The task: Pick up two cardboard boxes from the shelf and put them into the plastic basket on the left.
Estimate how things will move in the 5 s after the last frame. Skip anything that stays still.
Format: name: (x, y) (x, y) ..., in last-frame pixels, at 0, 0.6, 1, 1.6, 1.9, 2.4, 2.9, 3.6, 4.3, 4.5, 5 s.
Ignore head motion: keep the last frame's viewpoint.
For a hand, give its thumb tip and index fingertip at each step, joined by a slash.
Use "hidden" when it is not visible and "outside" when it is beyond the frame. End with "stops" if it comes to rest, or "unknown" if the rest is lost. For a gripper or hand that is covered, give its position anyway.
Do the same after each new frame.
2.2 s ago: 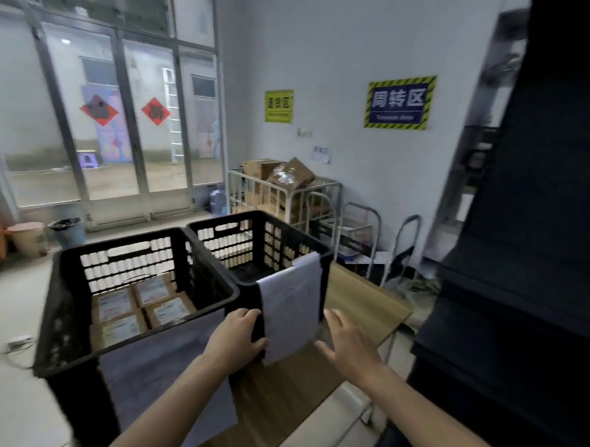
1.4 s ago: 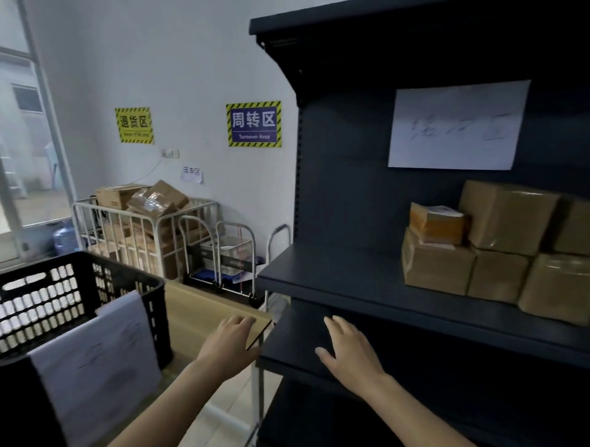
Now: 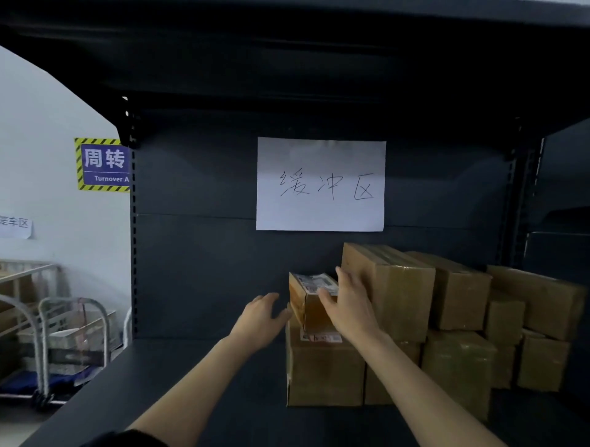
small cardboard box with blue-topped label: (313, 300) (290, 282) (254, 282) (198, 348) stops
large taped cardboard box with white label: (390, 290) (390, 290) (390, 290) (390, 290) (390, 290) (390, 290) (390, 290) (335, 291) (318, 302) (320, 288) (385, 297)
left hand: (292, 305)/(277, 288) (276, 289)/(279, 275) (238, 312)/(240, 286) (192, 384)/(182, 348) (195, 392)/(167, 342) (233, 379)/(200, 330) (323, 321)/(305, 287) (294, 292)/(298, 296) (285, 281)/(293, 289) (284, 291)/(290, 288) (354, 287)/(349, 288)
right hand: (318, 285)/(335, 260) (308, 296)/(313, 288) (268, 311)/(279, 290) (208, 382)/(220, 341) (213, 385)/(233, 335) (271, 364)/(287, 316) (402, 307)/(427, 279) (339, 293)/(332, 262) (350, 287)/(344, 293) (352, 294)/(350, 285) (427, 291)/(416, 287)

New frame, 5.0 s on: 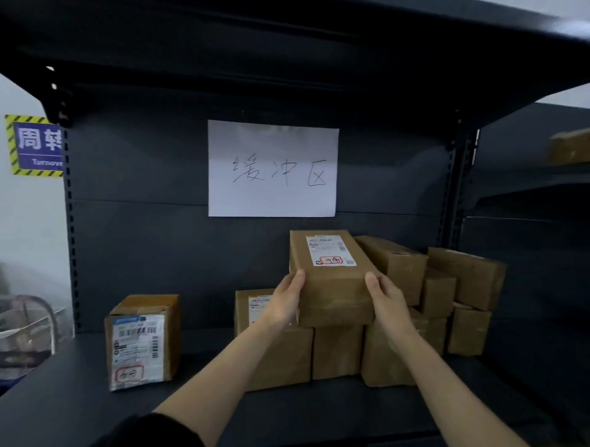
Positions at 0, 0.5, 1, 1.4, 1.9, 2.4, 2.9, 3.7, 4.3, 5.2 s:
small cardboard box with blue-topped label: (142, 341) (142, 341) (142, 341) (142, 341) (142, 341) (142, 341) (137, 338) (94, 388) outside hidden
medium cardboard box with white label: (273, 343) (270, 339) (264, 336) (227, 342) (234, 318) (224, 319) (215, 314) (209, 335) outside hidden
left hand: (301, 268)/(299, 270) (256, 316)/(243, 301) (248, 359)/(233, 337) (195, 322)/(194, 340) (196, 373)/(199, 338) (120, 381)/(111, 373) (121, 350)/(133, 344) (52, 396)/(78, 390) unknown
right hand: (366, 270)/(359, 267) (327, 351)/(329, 338) (290, 356)/(303, 341) (263, 326)/(254, 338) (256, 365)/(263, 336) (240, 363)/(246, 337) (230, 343)/(239, 322) (244, 357)/(241, 337) outside unknown

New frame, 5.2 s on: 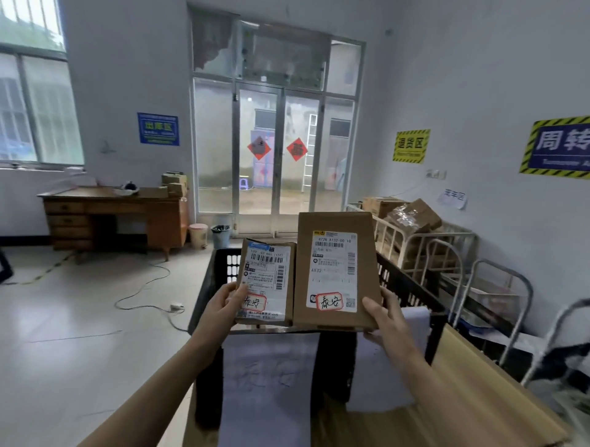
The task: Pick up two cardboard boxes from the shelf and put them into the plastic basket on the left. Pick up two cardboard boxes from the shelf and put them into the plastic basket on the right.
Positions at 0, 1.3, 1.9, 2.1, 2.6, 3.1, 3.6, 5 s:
small cardboard box with blue-topped label: (265, 282) (235, 282) (233, 289) stops
medium cardboard box with white label: (336, 271) (269, 277) (268, 288) stops
left hand: (247, 286)/(254, 287) (224, 274)/(227, 281) (219, 282)/(222, 288) (221, 283)/(222, 290) (240, 283)/(235, 273) (242, 285)/(236, 278) (249, 279)/(238, 267) (341, 336)/(335, 306)
right hand: (363, 298)/(368, 284) (285, 274)/(285, 275) (284, 279)/(282, 282) (283, 279)/(282, 283) (265, 278)/(269, 271) (262, 281)/(266, 279) (270, 276)/(273, 269) (391, 351)/(406, 332)

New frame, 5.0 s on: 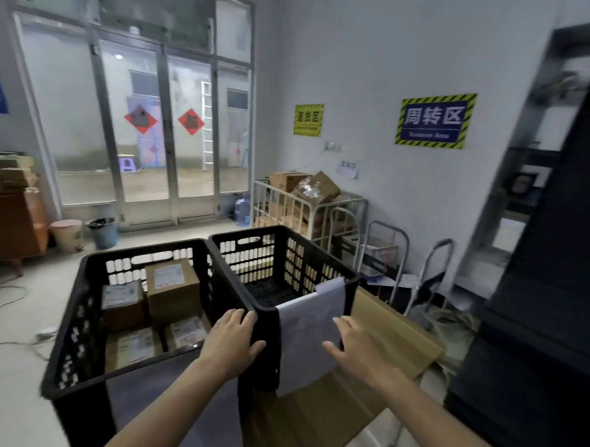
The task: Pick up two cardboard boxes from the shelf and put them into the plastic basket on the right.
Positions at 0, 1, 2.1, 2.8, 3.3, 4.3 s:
left hand: (267, 335)/(256, 302) outside outside outside outside outside
right hand: (320, 337)/(331, 311) outside outside outside outside outside

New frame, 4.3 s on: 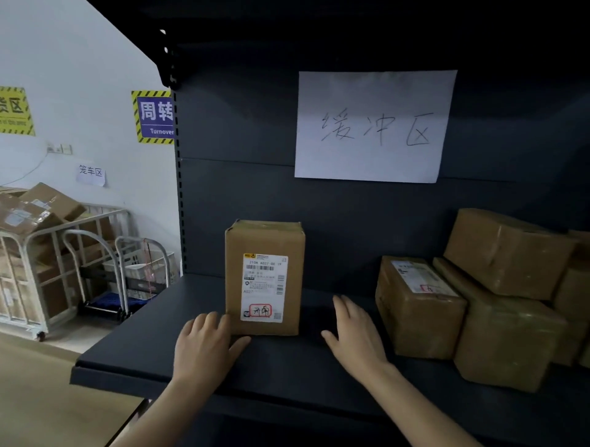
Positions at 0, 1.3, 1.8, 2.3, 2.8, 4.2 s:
small cardboard box with green-tinted label: (507, 253) (501, 253) (441, 246) (422, 257) (407, 237) (333, 294)
left hand: (247, 341)/(225, 341) (484, 248)/(453, 230) (403, 239)/(413, 246) (400, 236)/(404, 245) (386, 258)/(382, 247) (262, 328)/(252, 324)
right hand: (321, 323)/(334, 286) (530, 247)/(563, 238) (439, 237)/(430, 211) (461, 243)/(452, 248) (428, 271)/(444, 253) (340, 327)/(350, 300)

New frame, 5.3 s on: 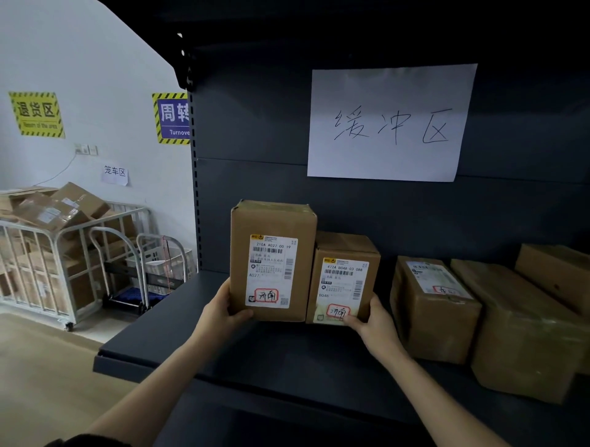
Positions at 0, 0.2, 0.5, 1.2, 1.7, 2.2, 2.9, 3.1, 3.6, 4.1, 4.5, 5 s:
large taped cardboard box with white label: (271, 263) (265, 261) (244, 265) (22, 317) outside outside outside outside outside outside outside outside
small cardboard box with green-tinted label: (343, 279) (341, 278) (328, 282) (178, 306) outside outside outside outside outside outside outside outside
left hand: (250, 314)/(243, 278) (241, 312)/(234, 279) (218, 322)/(209, 288) outside outside outside outside outside outside outside outside outside
right hand: (343, 318)/(354, 290) (342, 315)/(353, 285) (335, 316)/(346, 283) (192, 345)/(196, 319) outside outside outside outside outside outside outside outside

